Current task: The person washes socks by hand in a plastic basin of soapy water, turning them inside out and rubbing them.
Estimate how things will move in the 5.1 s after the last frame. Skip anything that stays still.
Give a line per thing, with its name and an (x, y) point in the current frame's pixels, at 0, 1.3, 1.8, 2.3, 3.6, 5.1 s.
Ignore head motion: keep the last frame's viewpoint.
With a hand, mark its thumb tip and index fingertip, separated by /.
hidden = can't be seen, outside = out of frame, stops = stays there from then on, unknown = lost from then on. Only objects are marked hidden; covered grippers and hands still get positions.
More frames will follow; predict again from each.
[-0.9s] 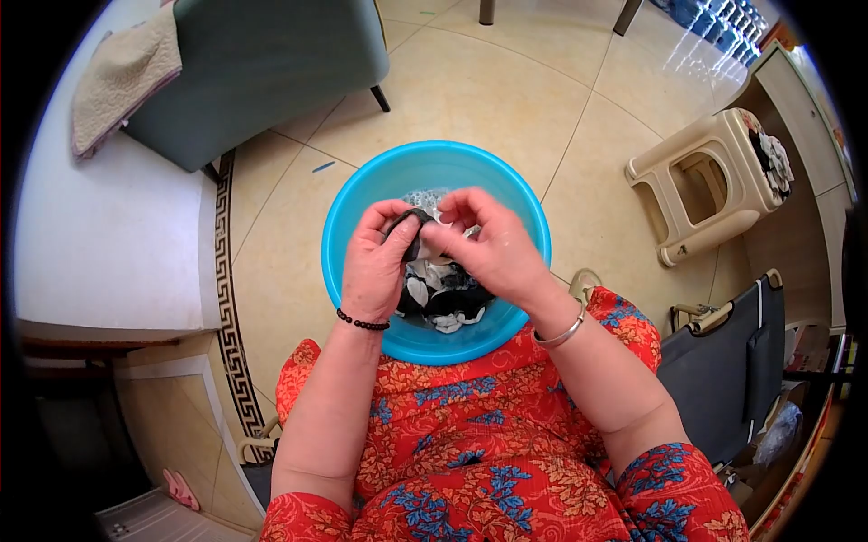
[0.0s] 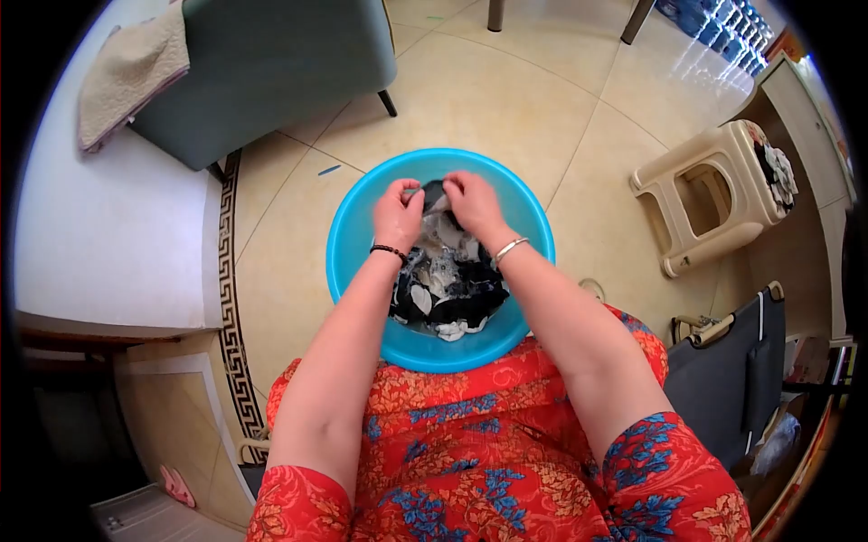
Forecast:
white and dark gray sock: (435, 205) hidden (428, 236) hidden (394, 223) (428, 216)
left hand: (421, 194)/(417, 188) (410, 223)/(407, 214) (432, 251)/(418, 211) (423, 248)/(415, 202) (336, 199)/(357, 187) (420, 220)/(434, 212)
right hand: (446, 185)/(447, 185) (424, 208)/(395, 218) (421, 195)/(409, 206) (420, 195)/(412, 210) (438, 214)/(447, 210) (437, 192)/(424, 204)

